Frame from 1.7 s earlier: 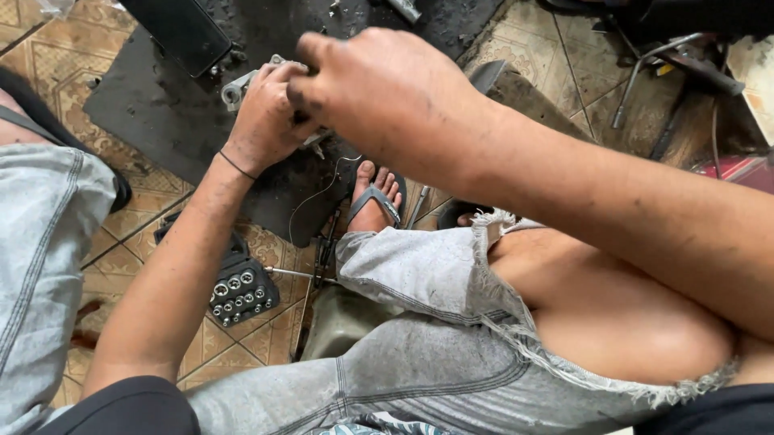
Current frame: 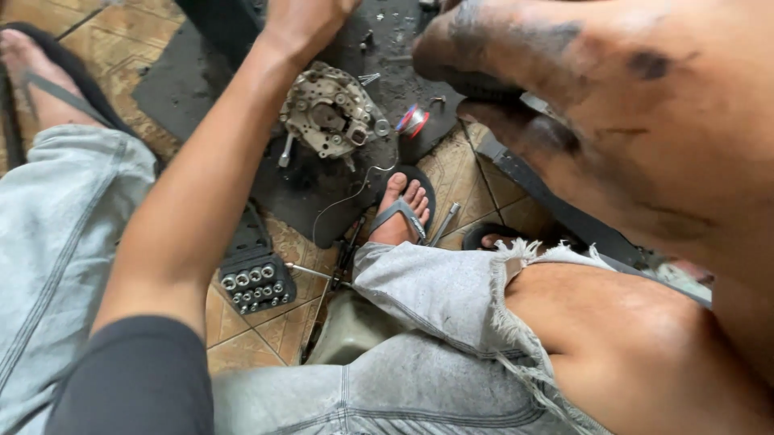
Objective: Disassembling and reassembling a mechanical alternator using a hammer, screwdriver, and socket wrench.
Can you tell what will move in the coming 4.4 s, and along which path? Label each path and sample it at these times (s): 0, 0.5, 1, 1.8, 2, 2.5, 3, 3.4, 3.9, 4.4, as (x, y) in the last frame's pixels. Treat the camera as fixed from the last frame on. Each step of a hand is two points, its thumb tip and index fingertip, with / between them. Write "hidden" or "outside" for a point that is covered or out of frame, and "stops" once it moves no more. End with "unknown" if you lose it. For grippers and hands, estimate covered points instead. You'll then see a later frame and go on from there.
silver metal alternator: (327, 112) (327, 112) (322, 108) (304, 107) (301, 105) (304, 106) (307, 103) (307, 103) (307, 104) (300, 107)
black-handled screwdriver with yellow cap: hidden hidden (355, 130) (322, 145) (315, 148) (316, 151) hidden hidden hidden hidden

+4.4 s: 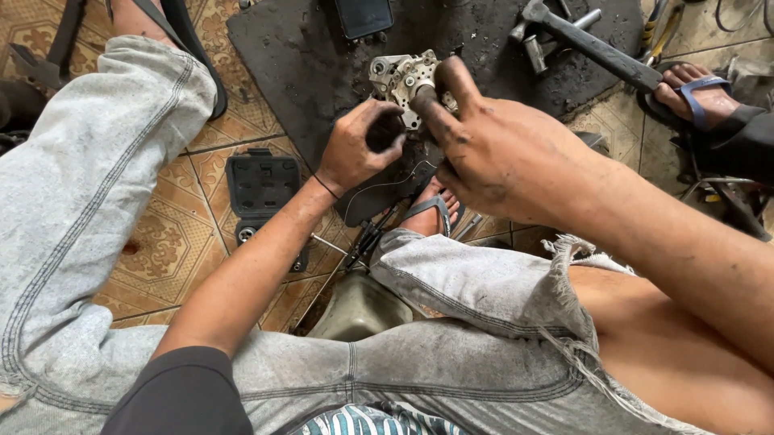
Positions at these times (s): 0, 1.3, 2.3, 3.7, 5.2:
silver metal alternator: (409, 87) (413, 109) (422, 101) (414, 90) (424, 91)
black-handled screwdriver with yellow cap: hidden hidden (470, 66) (418, 107) (423, 142)
left hand: (399, 138)/(403, 109) (390, 145)/(423, 78) (395, 124)/(440, 63) (378, 126)/(431, 67) (402, 119)/(386, 73)
right hand: (444, 160)/(446, 121) (430, 104)/(455, 93) (520, 1)/(517, 17) (432, 96)/(437, 65) (442, 142)/(428, 122)

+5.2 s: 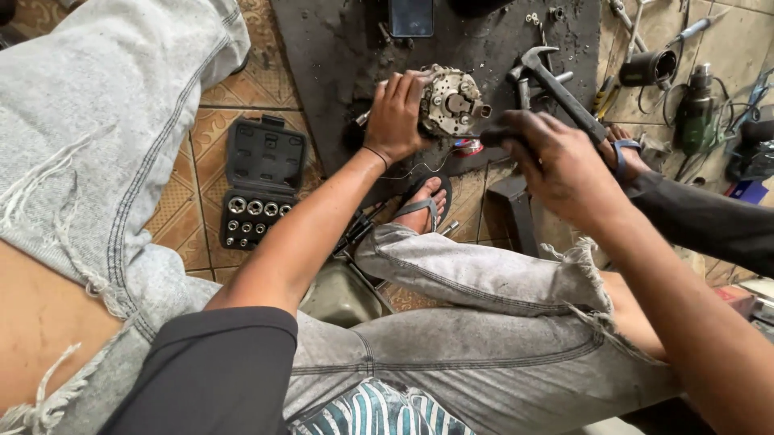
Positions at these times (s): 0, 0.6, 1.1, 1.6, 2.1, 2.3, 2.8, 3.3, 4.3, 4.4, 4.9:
black-handled screwdriver with yellow cap: (496, 135) (516, 140) (521, 135) (517, 139) (521, 139) (520, 137) (524, 141) (517, 145) (507, 139) (500, 139) (498, 155)
left hand: (420, 122)/(425, 77) (425, 138)/(417, 85) (431, 138)/(416, 88) (430, 136)/(414, 88) (429, 136)/(411, 87) (428, 137)/(410, 85) (446, 152)/(439, 88) (461, 139)/(460, 134) (459, 134)/(459, 132) (457, 137)/(458, 133) (429, 154)/(465, 76)
right hand: (514, 138)/(505, 120) (548, 130)/(549, 113) (546, 147)/(551, 80) (547, 128)/(555, 116) (549, 142)/(561, 101) (551, 121)/(553, 115) (544, 142)/(561, 112) (528, 167)/(547, 113) (514, 159)/(508, 136) (513, 154)/(517, 128) (501, 164)/(507, 153)

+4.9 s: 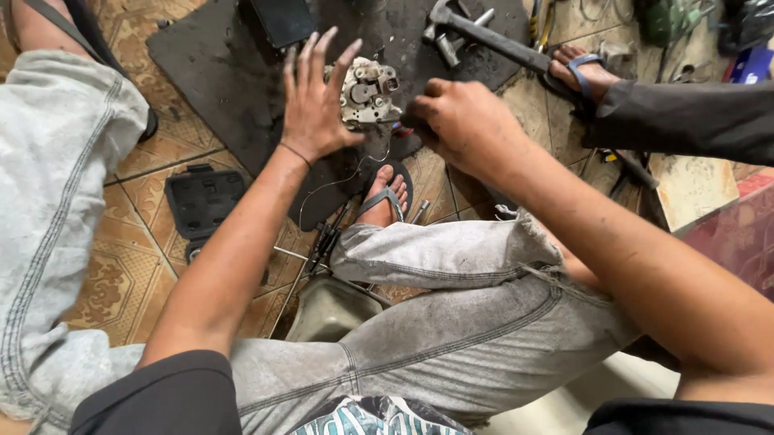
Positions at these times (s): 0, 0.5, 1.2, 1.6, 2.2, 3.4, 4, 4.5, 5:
silver metal alternator: (366, 94) (375, 85) (366, 89) (374, 84) (378, 96) (380, 93) (383, 77) (385, 100) (383, 90)
black-handled screwdriver with yellow cap: (411, 121) (425, 100) (404, 89) (410, 80) (469, 32) (456, 28) (459, 16) (440, 33) (430, 31)
left hand: (365, 139)/(361, 51) (368, 120)/(356, 42) (363, 128)/(357, 51) (388, 113)/(353, 50) (354, 131)/(386, 56) (350, 126)/(390, 55) (390, 115)/(368, 45) (369, 137)/(384, 56) (371, 131)/(382, 49)
right hand: (417, 129)/(420, 115) (428, 99)/(435, 91) (422, 76)/(451, 109) (445, 45)/(459, 92) outside/(517, 49) (485, 4)/(497, 54) outside/(499, 20) (453, 13)/(469, 52) outside/(467, 23)

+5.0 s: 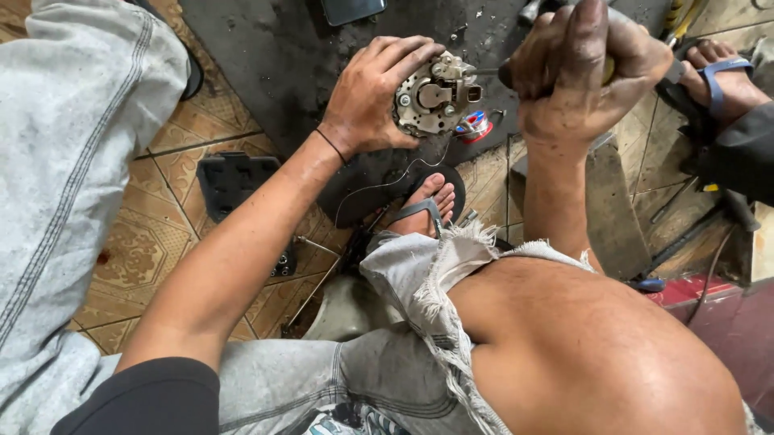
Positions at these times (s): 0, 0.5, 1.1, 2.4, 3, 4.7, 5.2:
black-handled screwdriver with yellow cap: (508, 74) (500, 65) (524, 46) (458, 46) (506, 55) (473, 62) (444, 72)
left hand: (410, 141)/(444, 44) (414, 135)/(439, 37) (399, 149)/(433, 52) (389, 142)/(437, 50) (394, 139)/(437, 49) unknown
right hand: (599, 16)/(569, 69) outside/(563, 54) outside (514, 18)/(496, 62) (466, 45)/(473, 89) (521, 26)/(538, 10) (501, 29)/(507, 32)

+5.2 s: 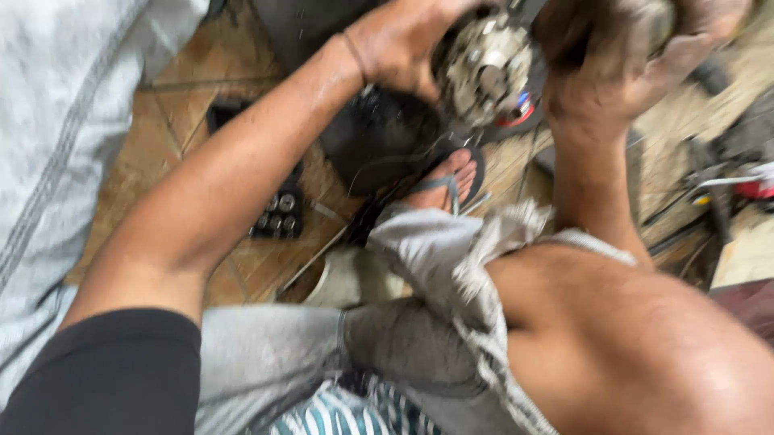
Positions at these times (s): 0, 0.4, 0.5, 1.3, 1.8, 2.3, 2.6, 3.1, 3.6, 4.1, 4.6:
silver metal alternator: (484, 70) (476, 74) (477, 72) (478, 70) (480, 70) (477, 60) (466, 78) (473, 65) (483, 43) (494, 36) (491, 35)
black-handled screwdriver with yellow cap: (538, 37) (523, 39) (520, 34) (518, 31) (560, 58) (518, 31) (537, 74) (492, 51) (497, 36) (498, 33) (499, 29)
left hand: (440, 112)/(493, 15) (414, 99)/(504, 16) (414, 99)/(505, 14) (417, 97)/(506, 7) (417, 99)/(509, 9) (432, 96)/outside (427, 105)/(507, 25) (428, 98)/outside (450, 92)/outside (453, 83)/outside (460, 73)/outside
right hand: outside/(632, 3) outside/(626, 71) outside/(628, 68) outside/(620, 62) (546, 100)/(570, 103) outside/(579, 32) (527, 136)/(508, 147) (597, 21)/(566, 84) outside/(586, 42) outside/(572, 12) outside

